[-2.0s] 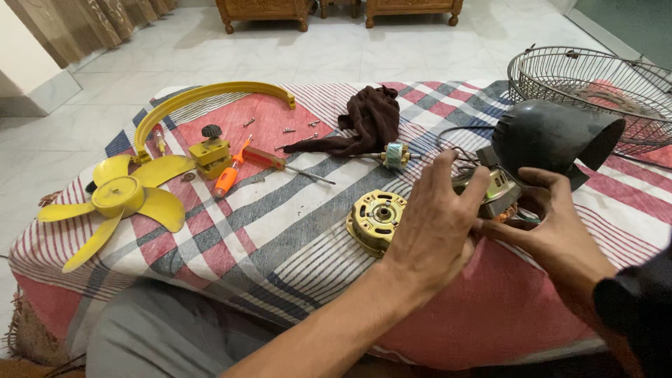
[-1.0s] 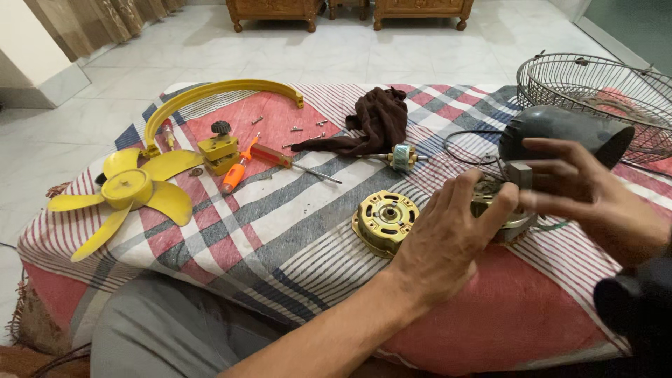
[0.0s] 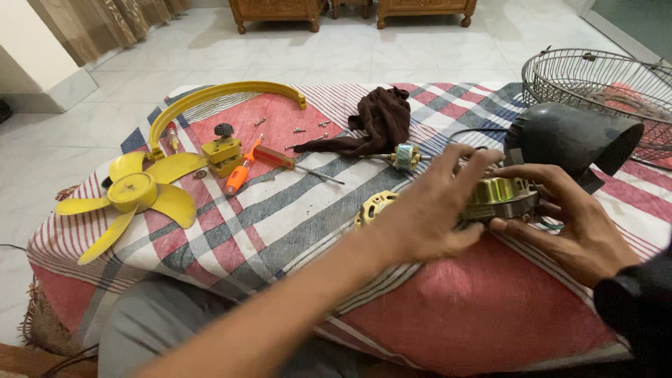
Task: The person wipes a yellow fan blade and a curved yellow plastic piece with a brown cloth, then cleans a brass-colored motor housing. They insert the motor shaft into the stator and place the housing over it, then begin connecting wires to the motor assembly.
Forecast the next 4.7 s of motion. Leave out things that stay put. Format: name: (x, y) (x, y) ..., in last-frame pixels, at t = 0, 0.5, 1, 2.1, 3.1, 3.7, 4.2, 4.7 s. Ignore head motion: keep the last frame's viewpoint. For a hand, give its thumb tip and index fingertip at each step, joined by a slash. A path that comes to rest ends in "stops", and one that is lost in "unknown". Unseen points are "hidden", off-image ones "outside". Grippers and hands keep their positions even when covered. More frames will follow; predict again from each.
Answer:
motor stator with copper windings: (498, 200) (493, 202) (531, 204) (505, 203) (497, 207) (497, 196) (485, 185) (487, 175)
brown cloth: (380, 121) (383, 124) (480, 208) (469, 168) (483, 156) (415, 98) (389, 120) (377, 125)
left hand: (473, 227)/(492, 159) (369, 118)/(384, 104) (483, 159)/(485, 143) (458, 152)/(471, 152) (479, 156)/(499, 155) (392, 90)/(400, 60) (377, 145)/(373, 112) (469, 170)/(447, 164)
right hand: (498, 229)/(506, 174) (495, 230)/(501, 177) (504, 228)/(510, 171) (503, 235)/(520, 179) (501, 238)/(523, 183) (498, 223)/(520, 173) (484, 196)/(498, 157) (489, 136)/(486, 158)

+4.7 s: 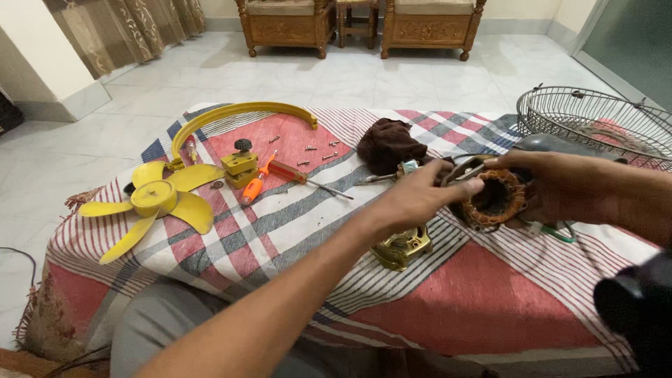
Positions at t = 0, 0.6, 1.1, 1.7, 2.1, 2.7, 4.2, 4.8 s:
motor stator with copper windings: (489, 195) (481, 197) (484, 194) (476, 193) (472, 190) (469, 192) stops
left hand: (474, 189)/(453, 184) (479, 221)/(453, 198) (473, 214)/(449, 177) (463, 217)/(449, 180) (454, 208)/(441, 183) (449, 206)/(440, 185) (450, 207)/(442, 184) (392, 186)/(384, 164)
right hand: (492, 160)/(488, 180) (475, 156)/(483, 197) (476, 221)/(508, 178) (473, 222)/(499, 175) (469, 222)/(496, 173) (467, 234)/(490, 173) (470, 226)/(498, 181) (472, 228)/(500, 182)

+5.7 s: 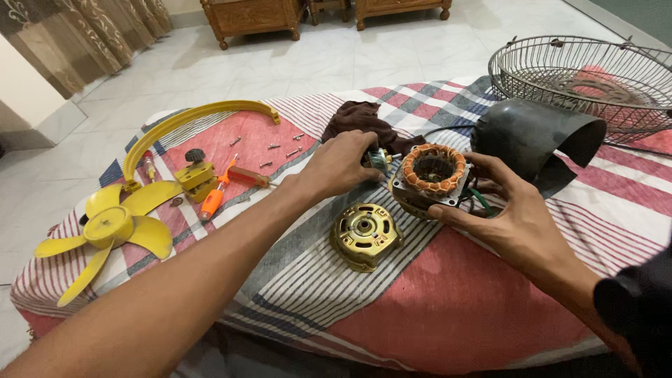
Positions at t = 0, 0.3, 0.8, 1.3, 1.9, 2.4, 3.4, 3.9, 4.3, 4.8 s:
rotor with metal shaft: (376, 159) (375, 150) (342, 32) (423, 101) (424, 121) (424, 90) (374, 64) (312, 142) (337, 151) (339, 122)
left hand: (383, 180)/(375, 145) (386, 168)/(369, 146) (343, 38)/(342, 38) (436, 118)/(412, 97) (434, 142)/(417, 117) (431, 110)/(414, 88) (387, 81)/(359, 62) (326, 152)/(302, 142) (351, 167)/(327, 155) (354, 134)/(332, 125)

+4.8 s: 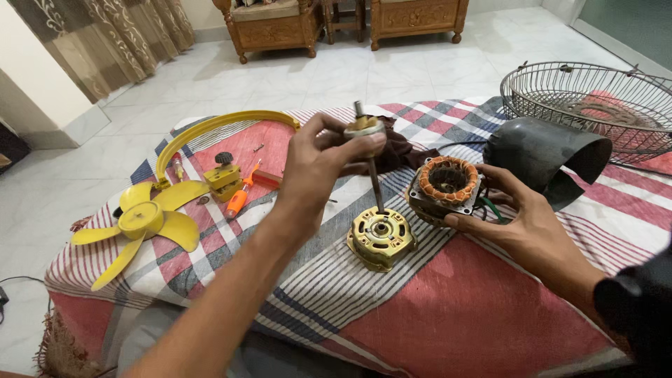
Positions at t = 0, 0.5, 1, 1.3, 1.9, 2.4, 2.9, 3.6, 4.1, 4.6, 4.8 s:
rotor with metal shaft: (364, 131) (439, 156) (455, 168) (457, 175) (455, 175) (457, 174) (455, 174) (456, 176) (448, 170) stops
brass-colored motor housing: (381, 236) (381, 236) (381, 236) (381, 236) (381, 236) (381, 236) (381, 236) (381, 236) (381, 236) (373, 191) (397, 119)
left hand: (379, 142)/(359, 133) (422, 175)/(429, 147) (432, 173)/(472, 159) (437, 177)/(468, 170) (473, 138)/(448, 123) (469, 148)/(457, 125) (464, 154)/(456, 131) (464, 158)/(460, 139) (405, 242)/(369, 189) (390, 228)/(369, 174) (395, 174)/(395, 90)

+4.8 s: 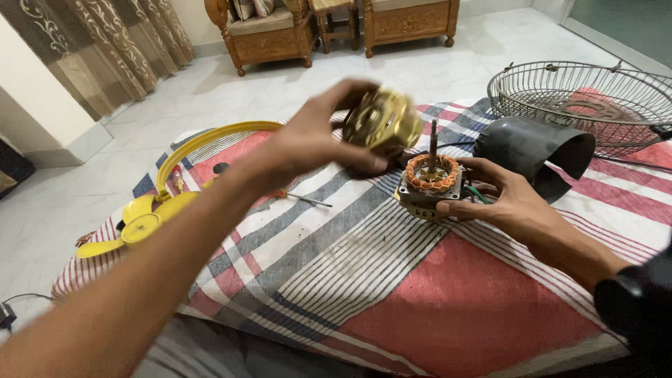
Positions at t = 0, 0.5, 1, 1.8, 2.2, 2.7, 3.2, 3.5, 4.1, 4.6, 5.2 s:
motor stator with copper windings: (430, 185) (434, 186) (430, 190) (433, 193) (435, 195) (436, 198) (437, 196) (438, 196) (438, 197) (442, 199) (432, 201)
rotor with metal shaft: (433, 172) (435, 173) (429, 179) (436, 130) (436, 131) (442, 134) (438, 132) (441, 131) (438, 133) (441, 139) (430, 140)
brass-colored motor housing: (383, 122) (438, 125) (438, 132) (444, 146) (446, 148) (450, 153) (445, 152) (447, 152) (444, 162) (447, 168) (436, 168)
left hand: (381, 175)/(379, 95) (408, 161)/(445, 101) (405, 166)/(450, 100) (413, 184)/(457, 115) (418, 194)/(447, 123) (423, 203)/(458, 132) (422, 199)/(452, 131) (424, 202)/(453, 131) (426, 209)/(450, 137) (428, 215)/(455, 146) (418, 208)/(446, 144)
right hand: (438, 209)/(452, 166) (444, 212)/(456, 164) (442, 214)/(453, 168) (444, 214)/(455, 171) (445, 214)/(458, 170) (445, 215)/(458, 170) (446, 210)/(458, 168) (447, 211)/(459, 170) (446, 218)/(459, 166) (442, 223)/(462, 167) (446, 209)/(453, 165)

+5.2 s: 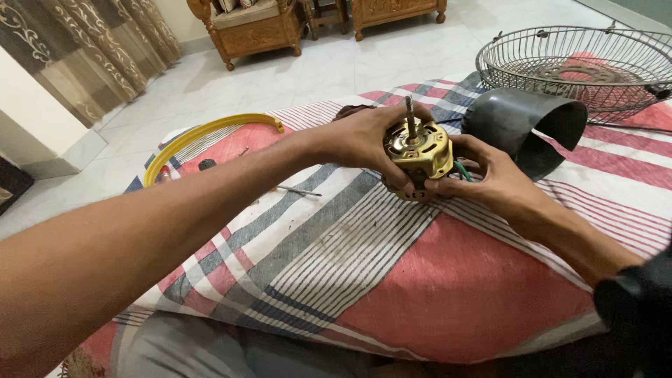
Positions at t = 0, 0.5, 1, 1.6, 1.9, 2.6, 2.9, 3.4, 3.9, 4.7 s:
rotor with metal shaft: (411, 120) (421, 124) (413, 121) (424, 123) (421, 122) (433, 123) (431, 116) (410, 117) (407, 120) (404, 120)
left hand: (400, 191)/(427, 124) (412, 193)/(430, 124) (416, 199)/(423, 121) (423, 203)/(416, 119) (414, 198)/(390, 130) (399, 226)/(363, 181) (384, 209)/(362, 181) (421, 182)/(381, 120) (413, 198)/(412, 127) (424, 187)/(399, 128)
right hand: (430, 190)/(438, 145) (436, 195)/(441, 145) (435, 209)/(444, 145) (435, 196)/(440, 145) (432, 194)/(439, 147) (438, 196)/(436, 149) (433, 192)/(434, 148) (428, 186)/(430, 151) (430, 191)/(431, 149) (471, 169)/(468, 152)

